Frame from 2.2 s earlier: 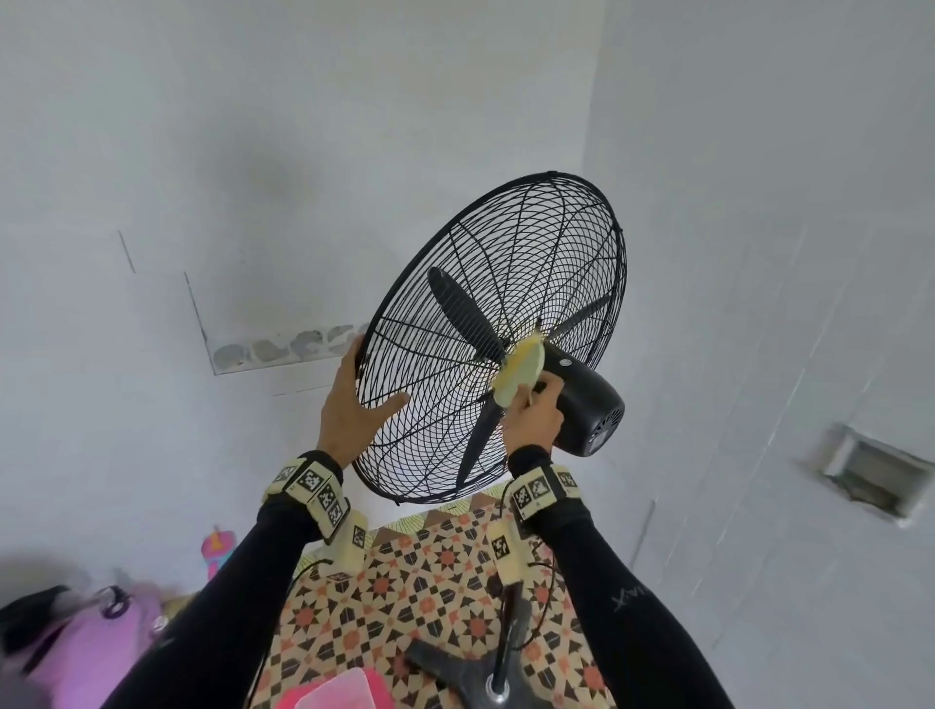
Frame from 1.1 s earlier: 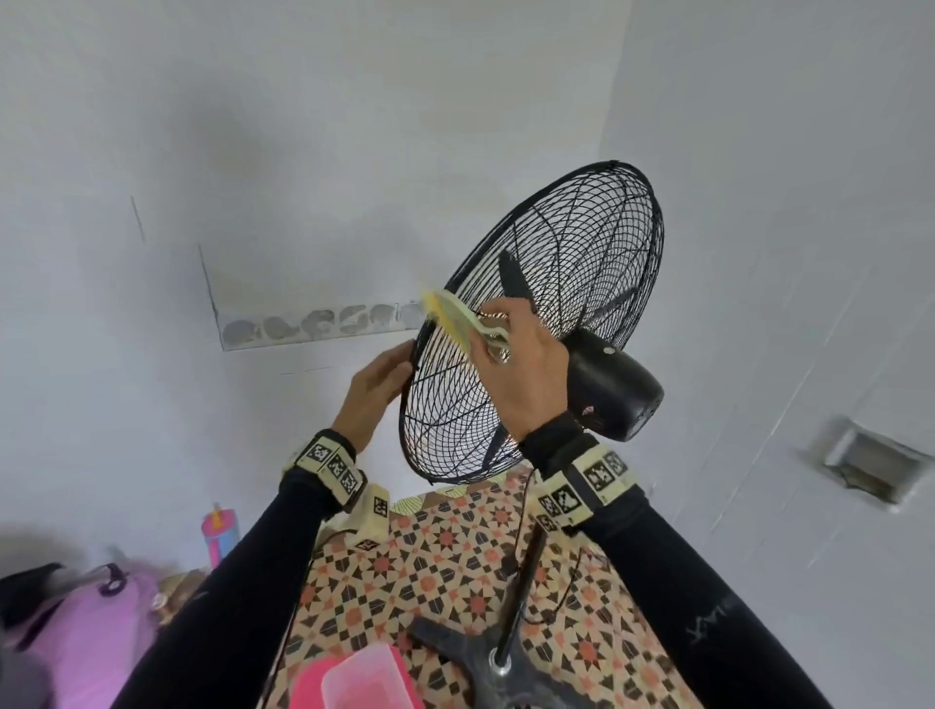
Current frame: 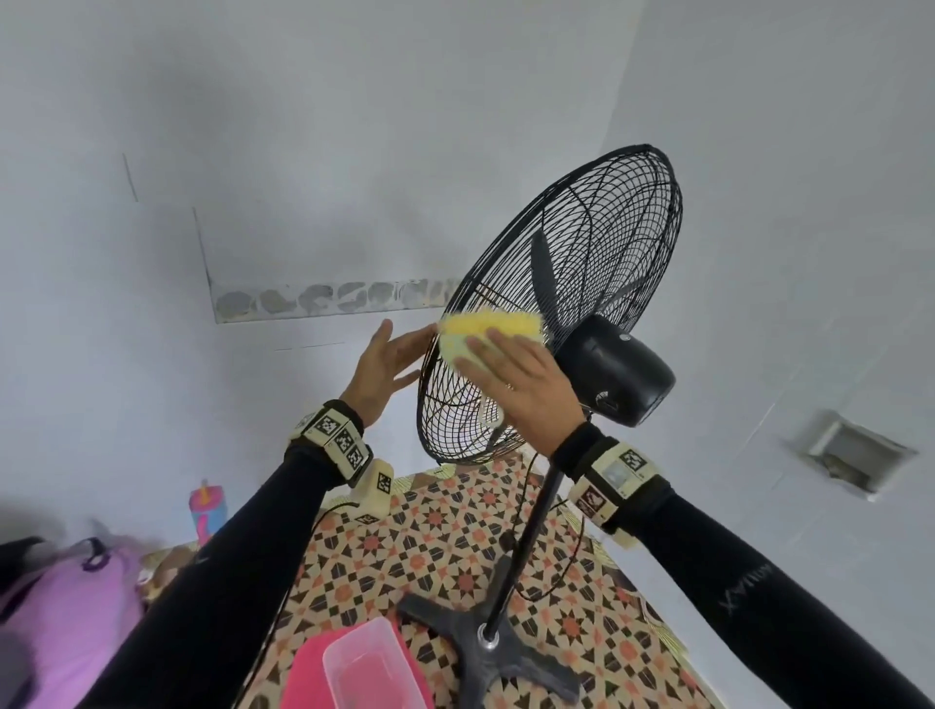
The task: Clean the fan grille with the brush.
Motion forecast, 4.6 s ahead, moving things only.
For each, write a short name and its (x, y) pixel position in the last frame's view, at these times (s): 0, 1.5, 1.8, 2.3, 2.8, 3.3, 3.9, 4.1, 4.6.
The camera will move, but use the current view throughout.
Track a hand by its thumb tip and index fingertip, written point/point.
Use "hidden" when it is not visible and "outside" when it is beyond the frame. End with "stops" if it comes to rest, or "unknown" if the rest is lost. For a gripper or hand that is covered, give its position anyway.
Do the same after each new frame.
pale green brush with yellow bristles: (482, 336) (514, 334) (505, 375) (507, 365) (589, 327) (544, 372) (563, 361) (553, 366) (550, 369)
left hand: (393, 321)/(436, 332) (425, 329)/(435, 332) (434, 336)/(444, 330) (443, 340)/(450, 333) (511, 296)/(450, 303) (523, 332)/(459, 298) stops
right hand: (505, 399)/(462, 362) (548, 373)/(512, 350) (535, 407)/(514, 390) (535, 400)/(515, 379) (591, 334)/(599, 344) (543, 384)/(555, 391) (571, 368)/(580, 377) (557, 377)/(567, 385) (562, 371)/(570, 376)

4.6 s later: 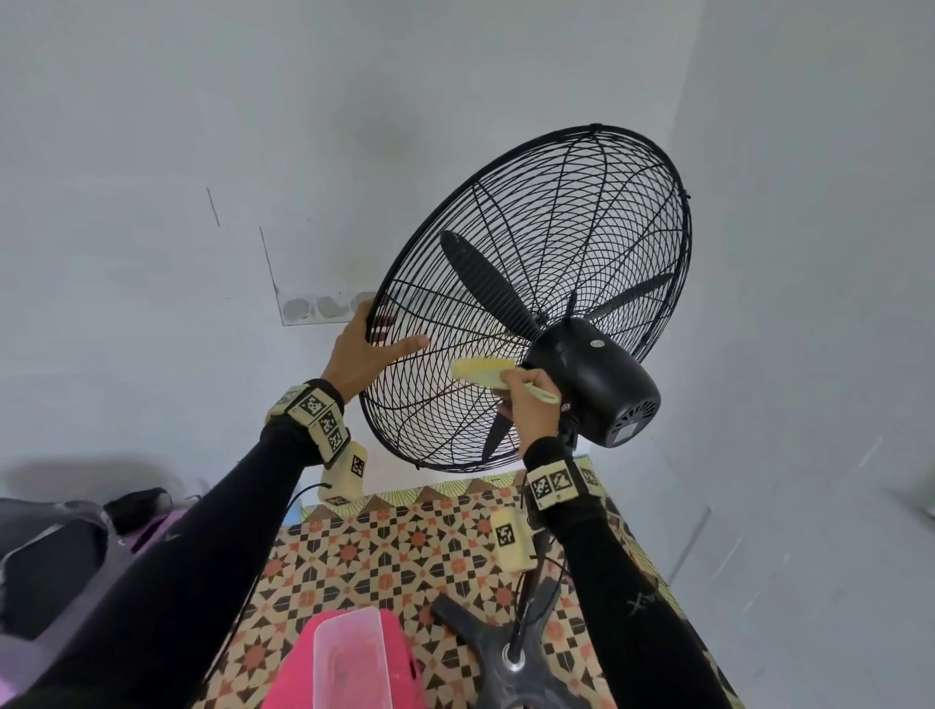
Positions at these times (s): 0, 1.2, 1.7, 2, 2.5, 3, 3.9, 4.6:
pale green brush with yellow bristles: (489, 374) (526, 364) (516, 366) (519, 361) (512, 398) (502, 385) (471, 405) (463, 409)
left hand: (426, 336)/(390, 302) (429, 336)/(394, 305) (426, 337)/(390, 304) (427, 337)/(392, 302) (423, 337)/(388, 302) (418, 350)/(391, 302) (395, 355)/(390, 323) (391, 357)/(391, 324)
right hand: (504, 377)/(511, 383) (531, 365)/(555, 329) (503, 386)/(534, 340) (507, 383)/(535, 339) (521, 388)/(541, 365) (517, 367)/(530, 374) (481, 406)/(488, 405) (469, 416)/(482, 411)

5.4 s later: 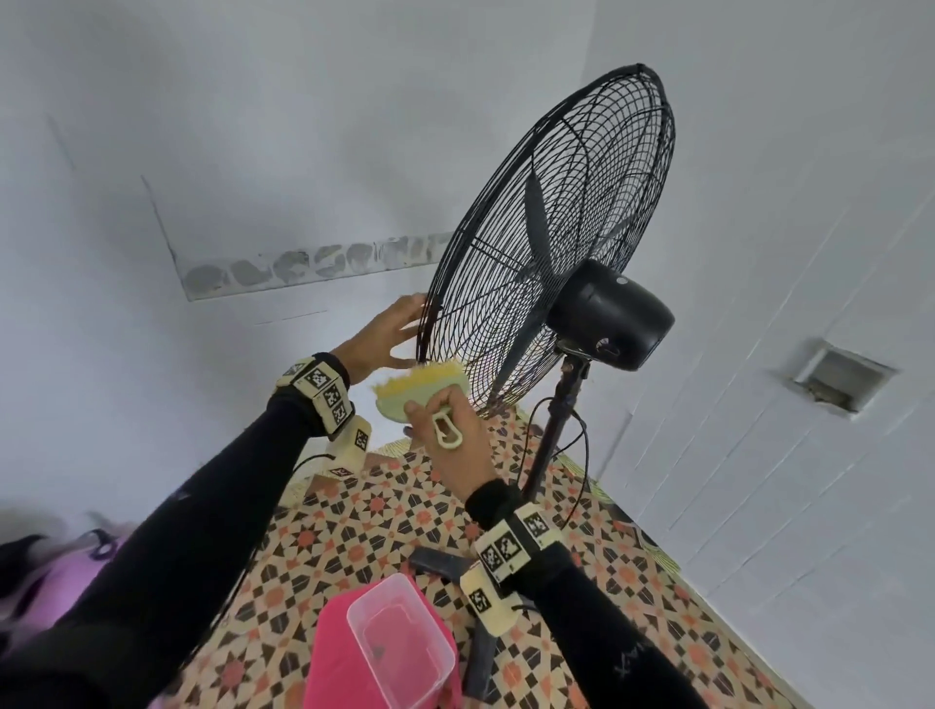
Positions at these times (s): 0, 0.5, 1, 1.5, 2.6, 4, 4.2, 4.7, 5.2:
pale green brush with yellow bristles: (424, 395) (439, 395) (479, 388) (447, 388) (476, 441) (456, 400) (467, 437) (475, 421) (477, 392)
left hand: (426, 292)/(440, 302) (440, 305)/(432, 311) (437, 305)/(432, 311) (441, 302)/(435, 309) (440, 303)/(433, 311) (437, 303)/(434, 308) (436, 310)/(436, 309) (435, 312)/(433, 311) (453, 316)/(432, 313)
right hand: (415, 408)/(432, 416) (420, 419)/(424, 420) (450, 399)/(453, 409) (424, 424)/(427, 411) (474, 463)/(472, 420) (451, 422)/(447, 416) (454, 451)/(457, 447) (457, 441)/(461, 437) (488, 410)/(486, 403)

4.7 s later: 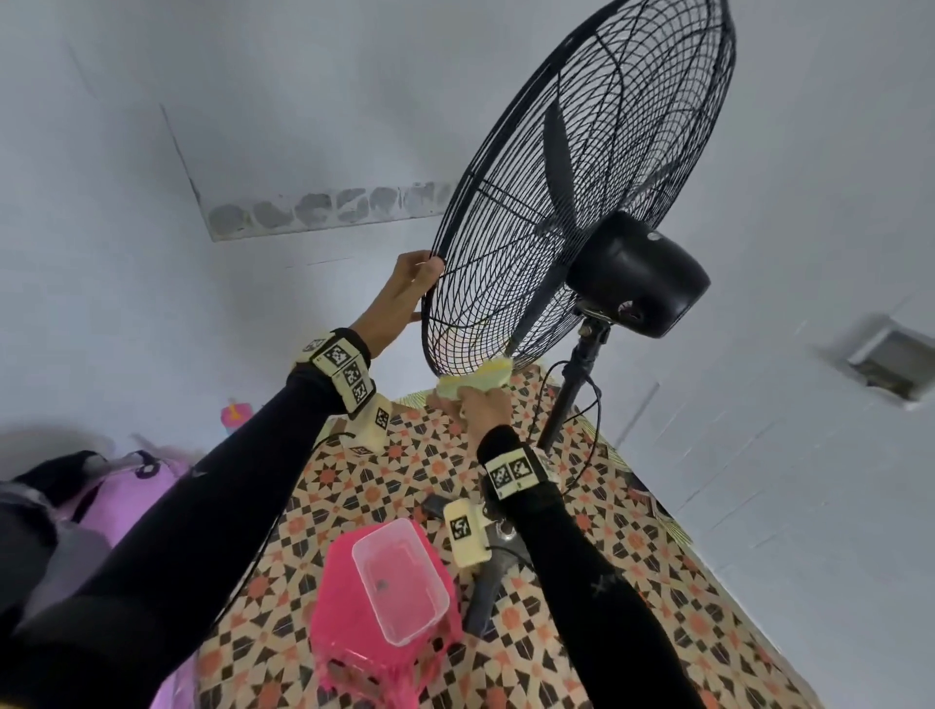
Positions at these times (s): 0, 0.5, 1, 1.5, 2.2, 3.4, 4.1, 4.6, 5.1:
pale green brush with yellow bristles: (476, 380) (478, 350) (487, 346) (507, 384) (519, 367) (540, 329) (550, 331) (555, 305) (552, 305)
left hand: (434, 261)/(436, 261) (452, 266)/(435, 263) (474, 276)/(433, 259) (501, 289)/(435, 268) (501, 291)/(433, 270) (499, 297)/(432, 271) stops
right hand: (455, 399)/(462, 396) (488, 370)/(488, 362) (497, 365)/(496, 364) (512, 385)/(514, 393) (532, 369)/(532, 366) (543, 326)/(552, 325) (546, 323)/(555, 322) (561, 296)/(572, 296) (555, 296)/(565, 294)

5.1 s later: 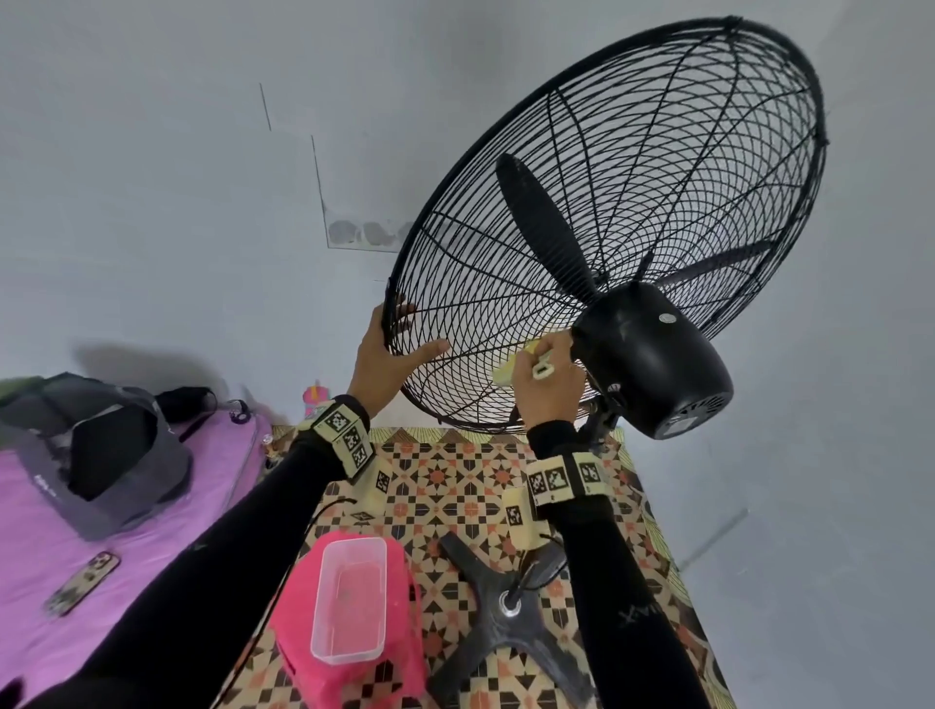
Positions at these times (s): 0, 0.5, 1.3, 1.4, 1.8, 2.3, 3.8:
pale green brush with yellow bristles: (522, 364) (526, 382) (565, 349) (567, 344) (549, 364) (559, 346) (537, 378)
right hand: (528, 356)/(538, 356) (531, 367)/(539, 366) (532, 385)/(543, 356) (532, 391)/(541, 361) (517, 415)/(523, 380) (523, 397)/(532, 365) (543, 377)/(544, 369)

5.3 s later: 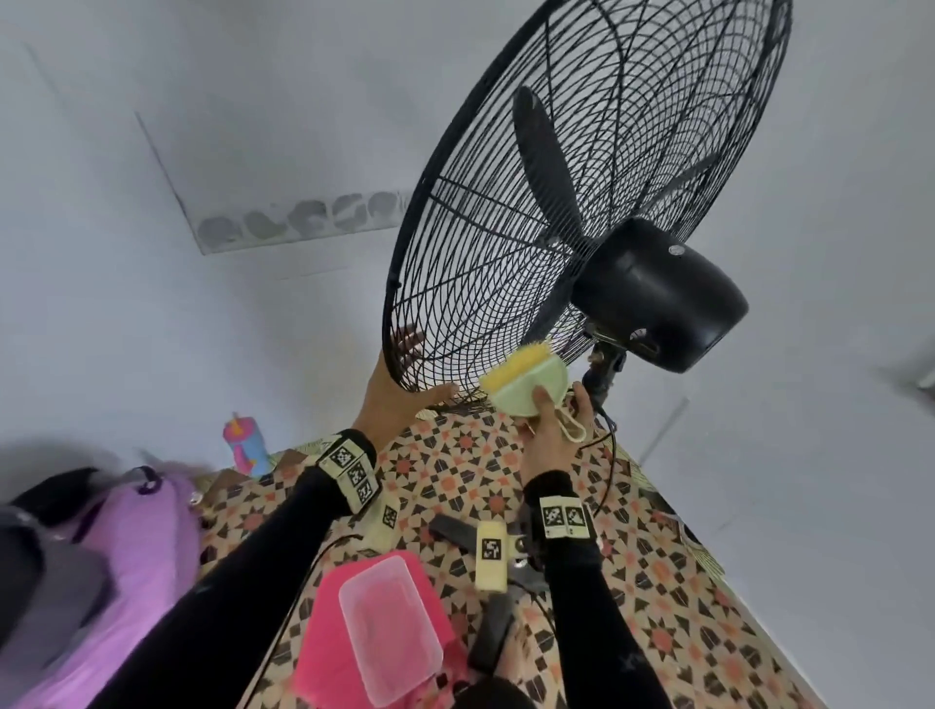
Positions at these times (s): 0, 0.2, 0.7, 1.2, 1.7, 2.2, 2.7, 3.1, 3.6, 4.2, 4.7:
pale green brush with yellow bristles: (526, 383) (520, 391) (498, 376) (467, 387) (431, 406) (437, 425) (429, 417) (465, 389) (428, 422) (429, 429) (450, 426)
left hand: (458, 385)/(417, 334) (456, 384)/(416, 336) (438, 354)/(406, 307) (434, 344)/(411, 303) (434, 348)/(411, 310) (435, 352)/(408, 311) (435, 359)/(409, 316) (440, 358)/(408, 314) (442, 365)/(413, 323) (451, 383)/(421, 349) (455, 387)/(424, 360)
right hand: (538, 394)/(568, 388) (531, 393)/(542, 389) (510, 403)/(538, 375) (460, 407)/(458, 408) (422, 420)/(416, 431) (418, 436)/(424, 446) (416, 422)/(422, 439) (454, 397)/(459, 408) (425, 428)/(434, 453) (418, 452)/(415, 450) (438, 447)/(444, 455)

